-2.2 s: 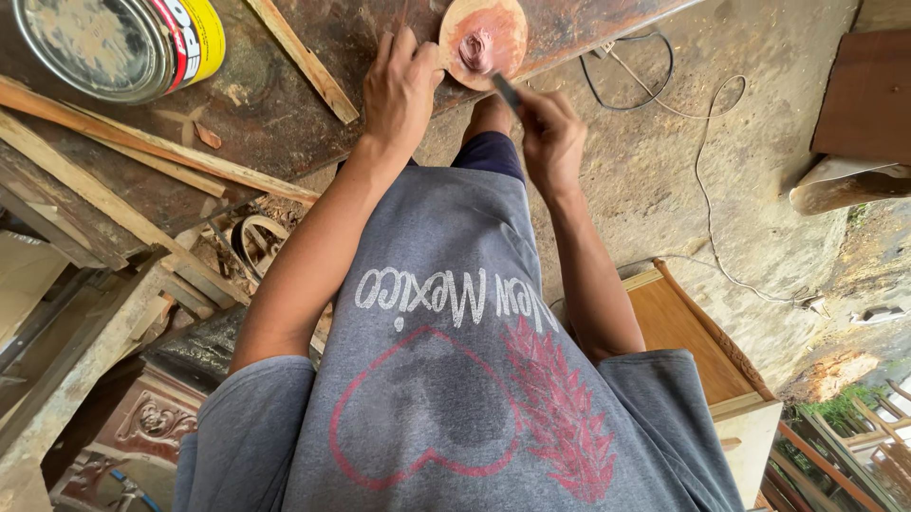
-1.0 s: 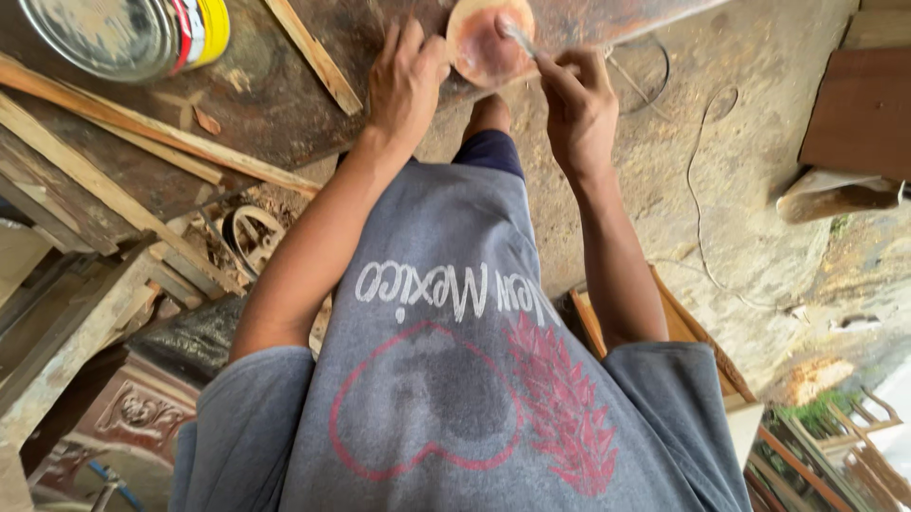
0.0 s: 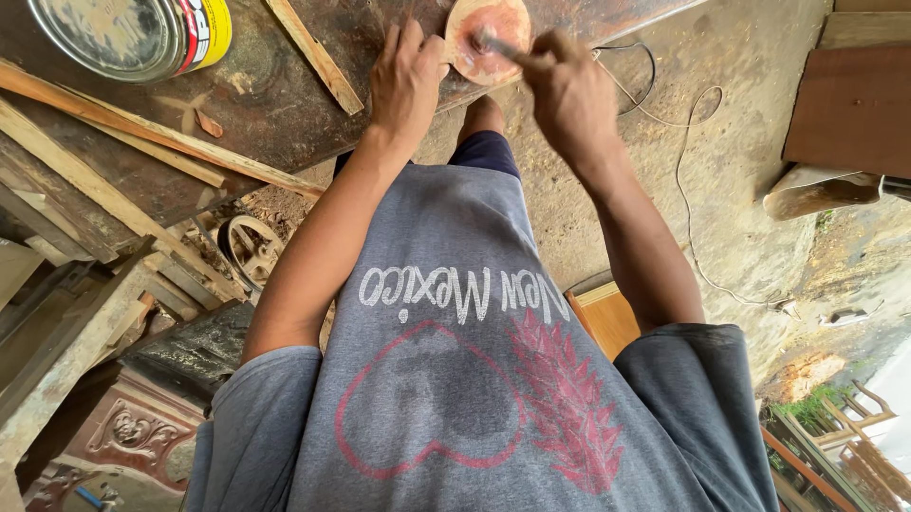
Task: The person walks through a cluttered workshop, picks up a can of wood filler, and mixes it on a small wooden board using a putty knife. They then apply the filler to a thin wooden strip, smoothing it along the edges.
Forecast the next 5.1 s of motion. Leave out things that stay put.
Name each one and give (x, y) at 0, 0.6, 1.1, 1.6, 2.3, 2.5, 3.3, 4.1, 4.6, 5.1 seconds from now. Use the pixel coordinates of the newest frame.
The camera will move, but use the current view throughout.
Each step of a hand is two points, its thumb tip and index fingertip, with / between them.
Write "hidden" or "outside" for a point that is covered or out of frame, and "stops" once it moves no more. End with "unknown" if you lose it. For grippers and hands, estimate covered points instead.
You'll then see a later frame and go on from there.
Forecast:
dark-handled putty knife: (515, 55) (532, 59) (525, 33) (515, 47) (513, 54) (516, 40) (528, 80) (508, 82) (512, 70) (527, 65)
right hand: (538, 55)/(526, 52) (536, 56)/(521, 52) (539, 52)/(524, 52) (537, 54)/(529, 54) (534, 59)/(517, 52) (533, 61)/(507, 50) (530, 99)/(529, 84) (532, 72)/(522, 60) (528, 89)/(513, 71) (538, 96)/(518, 60)

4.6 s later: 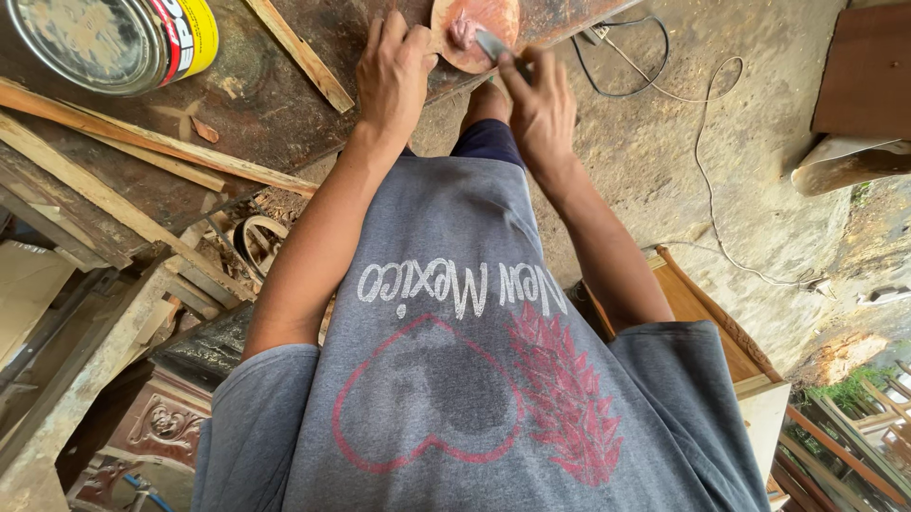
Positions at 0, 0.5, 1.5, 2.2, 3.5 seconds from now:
dark-handled putty knife: (504, 55) (519, 49) (520, 47) (516, 63) (526, 59)
right hand: (521, 74)/(505, 56) (533, 81)/(509, 45) (534, 58)/(527, 49) (531, 61)/(528, 44) (524, 74)/(515, 57)

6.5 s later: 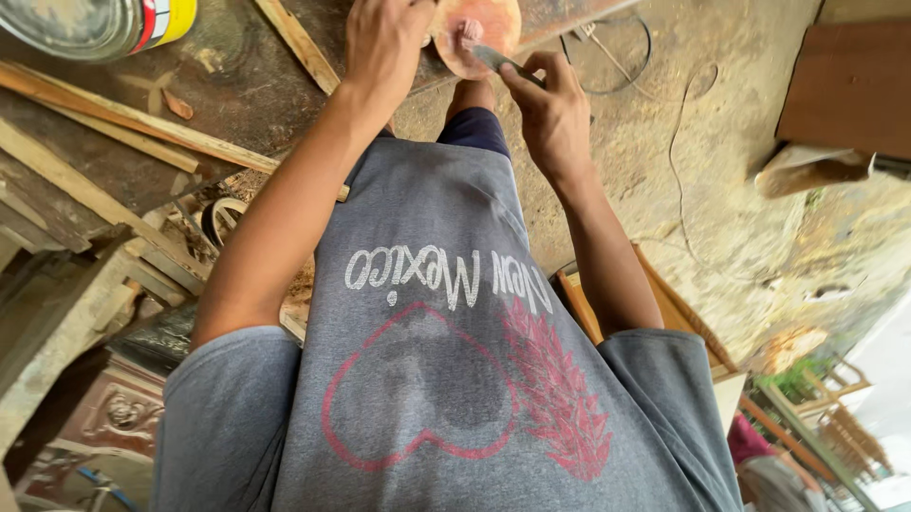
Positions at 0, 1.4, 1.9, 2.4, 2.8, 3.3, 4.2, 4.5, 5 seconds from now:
round wooden mixing board with pink filler: (475, 31) (463, 19) (467, 22) (468, 13) (464, 14) (486, 30) (792, 291) (816, 305) (874, 308)
dark-handled putty knife: (505, 65) (507, 40) (516, 39) (509, 46) (502, 50) (640, 136) (778, 336) (803, 348) (835, 366)
left hand: (418, 8)/(423, 5) (408, 22)/(405, 21) (412, 24)/(405, 23) (415, 19)/(405, 13) (414, 30)/(407, 17) (442, 52)/(436, 32) (771, 286)/(781, 274) (801, 298)/(809, 286) (869, 300)/(876, 289)
right hand: (526, 79)/(512, 67) (525, 52)/(518, 37) (526, 55)/(525, 37) (525, 65)/(512, 46) (497, 92)/(504, 46) (632, 151)/(654, 134) (750, 339)/(783, 340) (775, 352)/(807, 352) (826, 366)/(840, 366)

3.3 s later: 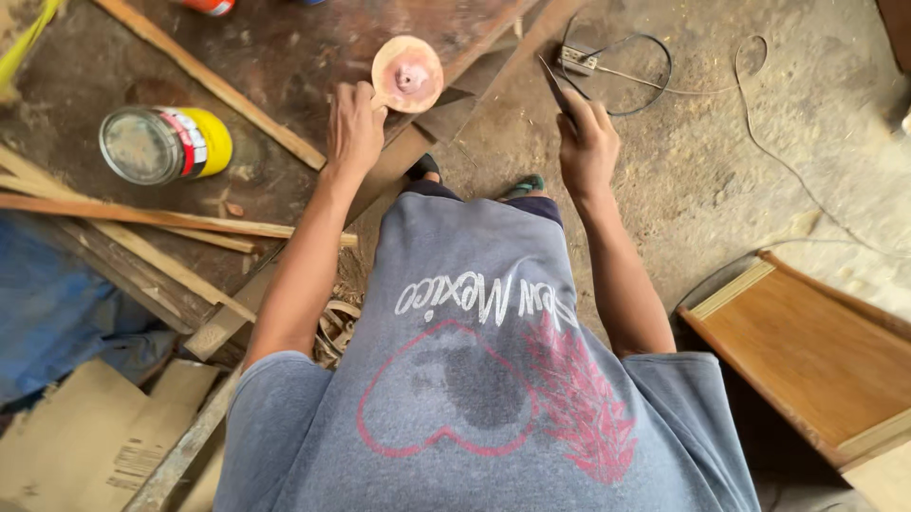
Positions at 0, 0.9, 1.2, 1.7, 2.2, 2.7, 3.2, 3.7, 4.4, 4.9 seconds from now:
round wooden mixing board with pink filler: (407, 75) outside outside outside outside outside outside outside outside outside
dark-handled putty knife: (559, 94) outside outside outside outside outside outside outside outside outside
left hand: (383, 104)/(370, 91) (873, 201)/(876, 182) outside outside outside outside outside outside outside outside
right hand: (564, 111)/(568, 85) (881, 278)/outside outside outside outside outside outside outside outside outside

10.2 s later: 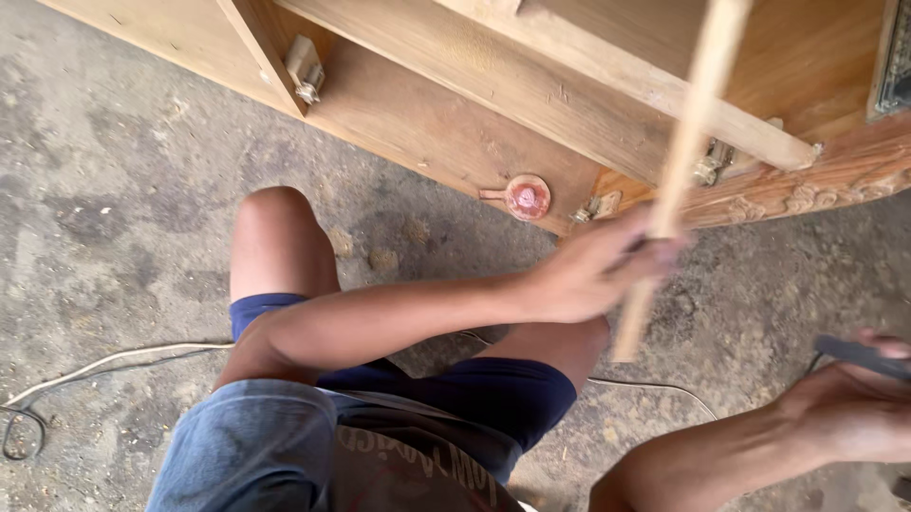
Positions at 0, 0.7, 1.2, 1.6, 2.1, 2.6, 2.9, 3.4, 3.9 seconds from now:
round wooden mixing board with pink filler: (527, 196) (527, 196) (527, 196) (527, 196) (514, 198) (715, 179) hidden outside outside
dark-handled putty knife: hidden (609, 209) (599, 193) (542, 216) (644, 288) outside outside hidden hidden
thin pale wooden strip: (680, 164) (506, 252) (394, 162) (471, 228) (477, 208) (408, 163) outside outside outside
left hand: (674, 258)/(688, 251) (493, 263)/(489, 277) (396, 168)/(406, 184) (461, 229)/(453, 226) (474, 202)/(476, 198) (360, 146)/(437, 101) outside outside outside

